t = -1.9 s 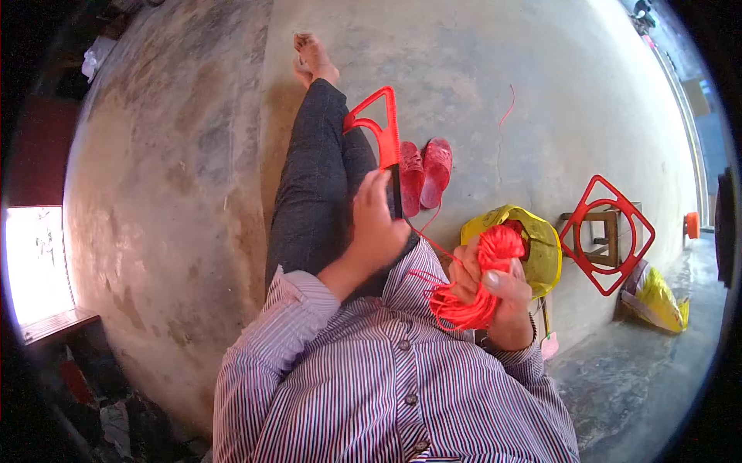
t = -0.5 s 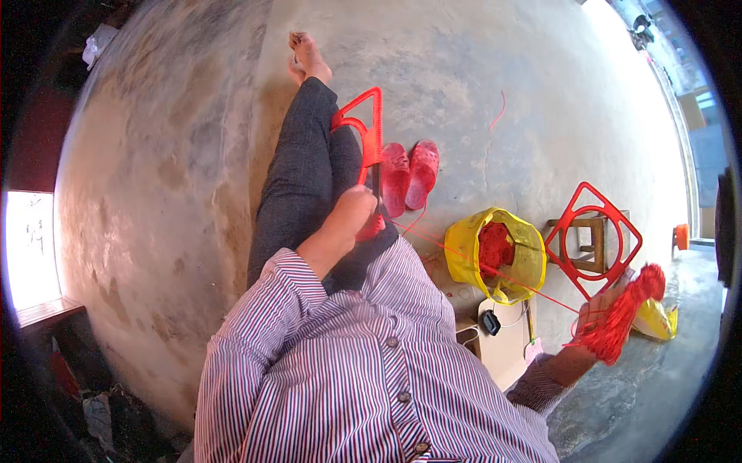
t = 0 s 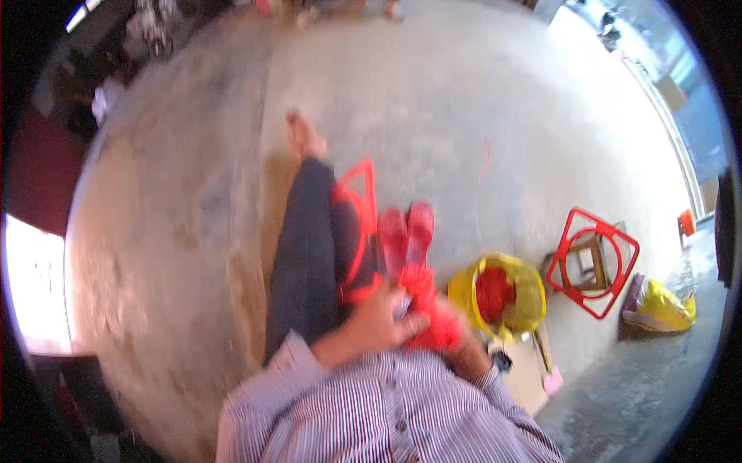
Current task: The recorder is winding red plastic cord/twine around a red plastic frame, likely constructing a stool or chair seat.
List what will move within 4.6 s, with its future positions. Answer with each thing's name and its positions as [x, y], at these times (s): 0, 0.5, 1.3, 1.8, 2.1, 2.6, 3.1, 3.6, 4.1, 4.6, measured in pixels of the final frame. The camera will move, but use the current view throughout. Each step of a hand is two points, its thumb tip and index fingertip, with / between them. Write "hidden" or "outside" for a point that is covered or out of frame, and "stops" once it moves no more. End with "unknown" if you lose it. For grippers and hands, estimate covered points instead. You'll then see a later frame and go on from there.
bundle of red cord: [427, 310] [348, 256] [472, 262] [407, 290] [425, 311] [424, 285] [379, 270] [565, 296] [423, 321] [338, 254]
left hand: [415, 306]/[409, 288] [346, 245]/[346, 218] [372, 269]/[365, 242] [378, 284]/[367, 249] [380, 276]/[372, 248] [363, 247]/[361, 249] [365, 252]/[362, 251] [374, 263]/[373, 264] [421, 320]/[418, 292] [340, 254]/[343, 224]
right hand: [438, 305]/[422, 297] [409, 271]/[384, 273] [497, 262]/[493, 237] [409, 284]/[405, 265] [418, 311]/[411, 294] [425, 300]/[421, 276] [379, 285]/[384, 253] [588, 283]/[566, 272] [447, 306]/[418, 294] [437, 255]/[413, 255]

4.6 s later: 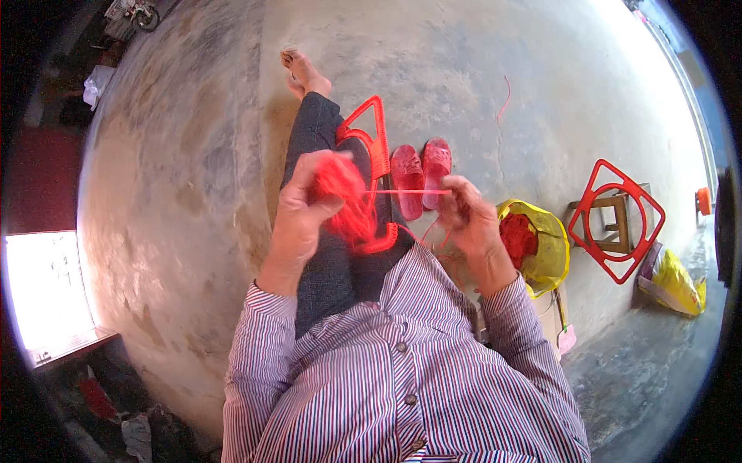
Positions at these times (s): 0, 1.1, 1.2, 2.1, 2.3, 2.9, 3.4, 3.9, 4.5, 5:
bundle of red cord: [344, 197] [553, 361] [555, 356] [376, 226] [388, 214] [535, 259] [441, 241] [327, 197] [430, 180] [477, 350]
left hand: [347, 196]/[348, 161] [388, 215]/[380, 187] [396, 216]/[389, 184] [354, 195]/[357, 199] [364, 192]/[365, 194] [387, 201]/[389, 205] [447, 262]/[437, 223] [348, 215]/[360, 202] [382, 205]/[379, 186] [388, 230]/[385, 198]
right hand: [459, 196]/[432, 196] [617, 353]/[563, 309] [618, 353]/[575, 303] [389, 225]/[384, 198] [402, 225]/[395, 198] [567, 226]/[535, 216] [466, 228]/[437, 218] [412, 209]/[410, 194] [448, 187]/[448, 169] [505, 332]/[452, 313]

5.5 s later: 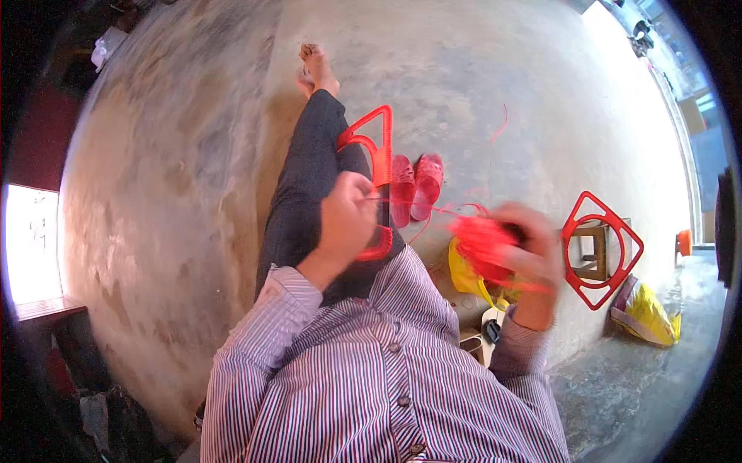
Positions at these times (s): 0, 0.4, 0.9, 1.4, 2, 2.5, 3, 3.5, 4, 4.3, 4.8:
bundle of red cord: [487, 245] [395, 234] [601, 219] [544, 250] [323, 198] [429, 202] [497, 252] [414, 275] [443, 268] [383, 229] [408, 211]
left hand: [379, 200]/[372, 191] [360, 197]/[352, 203] [374, 207]/[377, 214] [389, 220]/[385, 209] [348, 214]/[362, 197] [371, 208]/[365, 182] [382, 226]/[379, 194] [382, 223]/[382, 195] [390, 204]/[388, 190] [377, 214]/[372, 210] [378, 194]/[380, 201]
right hand: [498, 253]/[499, 225] [396, 232]/[395, 207] [617, 223]/[605, 195] [557, 249]/[550, 245] [409, 211]/[401, 208] [452, 216]/[450, 195] [503, 233]/[492, 215] [404, 262]/[400, 260] [439, 261]/[428, 244] [386, 240]/[390, 221] [414, 224]/[423, 194]

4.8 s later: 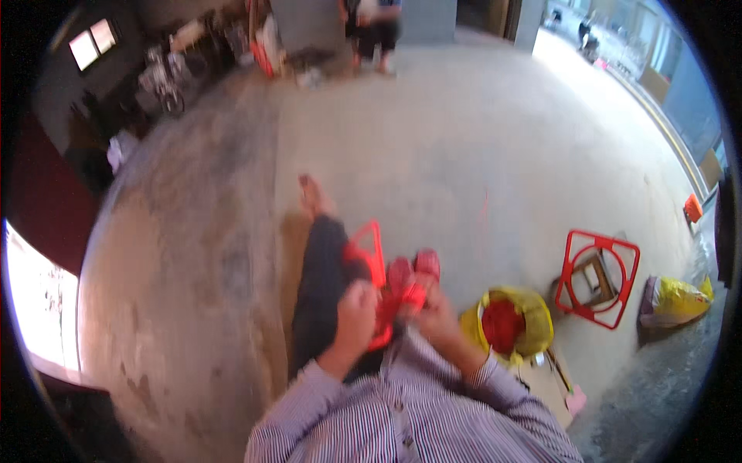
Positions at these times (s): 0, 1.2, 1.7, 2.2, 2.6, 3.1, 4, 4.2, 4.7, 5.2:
bundle of red cord: [400, 301] [380, 308] [392, 310] [473, 334] [530, 365] [407, 316] [402, 295] [483, 284] [417, 329] [429, 330]
left hand: [374, 293]/[376, 297] [392, 319]/[386, 294] [375, 316]/[375, 295] [387, 314]/[387, 293] [385, 310]/[378, 281] [365, 309]/[365, 308] [368, 317]/[367, 307] [382, 312]/[376, 293] [383, 314]/[382, 297] [385, 312]/[384, 300]
right hand: [407, 310]/[410, 285] [427, 307]/[407, 311] [397, 321]/[397, 299] [515, 307]/[484, 304] [561, 342]/[537, 319] [405, 323]/[401, 308] [435, 268]/[424, 270] [517, 246]/[499, 255] [406, 316]/[406, 310] [410, 315]/[416, 320]

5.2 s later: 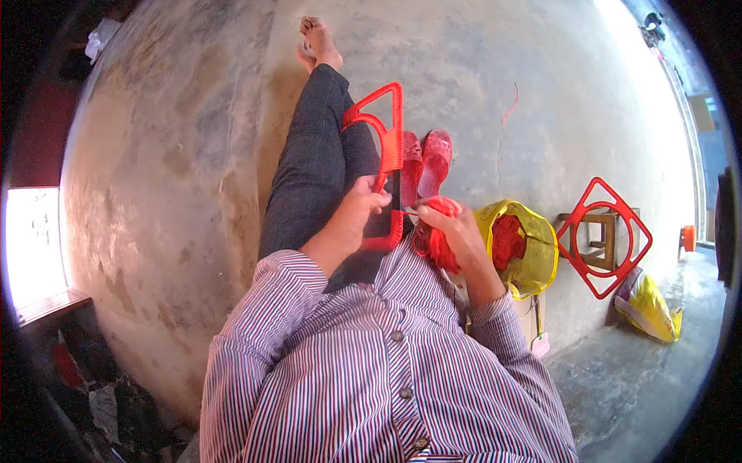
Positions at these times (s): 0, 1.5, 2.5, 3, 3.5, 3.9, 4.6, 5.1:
bundle of red cord: [439, 235] [337, 198] [542, 248] [443, 254] [421, 215] [392, 205] [632, 264] [446, 264]
left hand: [387, 198]/[387, 182] [315, 197]/[319, 175] [381, 210]/[385, 183] [385, 209]/[387, 185] [365, 181]/[364, 181] [383, 195]/[380, 192] [386, 189]/[393, 196] [439, 262]/[438, 232]
right hand: [420, 210]/[425, 218] [446, 193]/[436, 182] [561, 234]/[553, 211] [435, 249]/[429, 234] [427, 228]/[428, 207] [396, 226]/[401, 186] [648, 246]/[643, 235] [476, 240]/[442, 228]

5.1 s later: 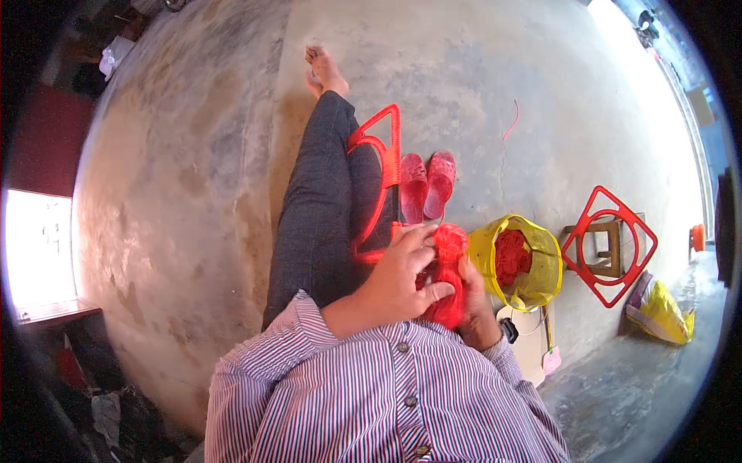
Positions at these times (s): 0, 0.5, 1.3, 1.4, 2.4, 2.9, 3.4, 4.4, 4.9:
bundle of red cord: [446, 275] [352, 166] [489, 215] [505, 225] [495, 289] [407, 237] [487, 202] [421, 248] [373, 169]
left hand: [439, 273]/[437, 244] [321, 151]/[336, 126] [392, 222]/[396, 202] [391, 224]/[395, 203] [405, 232]/[399, 196] [379, 219]/[375, 215] [381, 206]/[383, 204] [422, 255]/[421, 213] [342, 145]/[362, 115]
right hand: [475, 251]/[443, 242] [451, 188]/[402, 196] [533, 221]/[525, 199] [545, 224]/[536, 201] [515, 299]/[476, 279] [400, 245]/[400, 222] [514, 199]/[504, 178] [472, 240]/[423, 231] [458, 185]/[426, 173]

